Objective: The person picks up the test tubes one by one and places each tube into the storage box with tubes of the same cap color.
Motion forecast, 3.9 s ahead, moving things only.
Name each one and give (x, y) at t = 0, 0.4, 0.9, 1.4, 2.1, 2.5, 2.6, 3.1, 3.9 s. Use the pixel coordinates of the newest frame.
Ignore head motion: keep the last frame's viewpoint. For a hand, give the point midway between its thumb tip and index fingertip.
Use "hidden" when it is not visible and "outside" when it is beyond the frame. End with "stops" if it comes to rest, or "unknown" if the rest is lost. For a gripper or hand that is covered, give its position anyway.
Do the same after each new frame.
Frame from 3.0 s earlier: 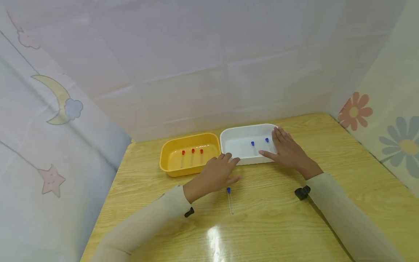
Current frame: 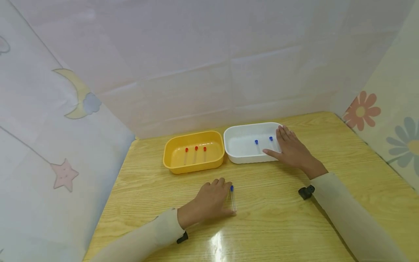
clear test tube with blue cap: (234, 199) (234, 199) (234, 198) (234, 199) (233, 198) (234, 194) (234, 192) (235, 187) hidden
left hand: (238, 200) (238, 200) (239, 201) (239, 201) (238, 200) (238, 195) (239, 194) (239, 188) unknown

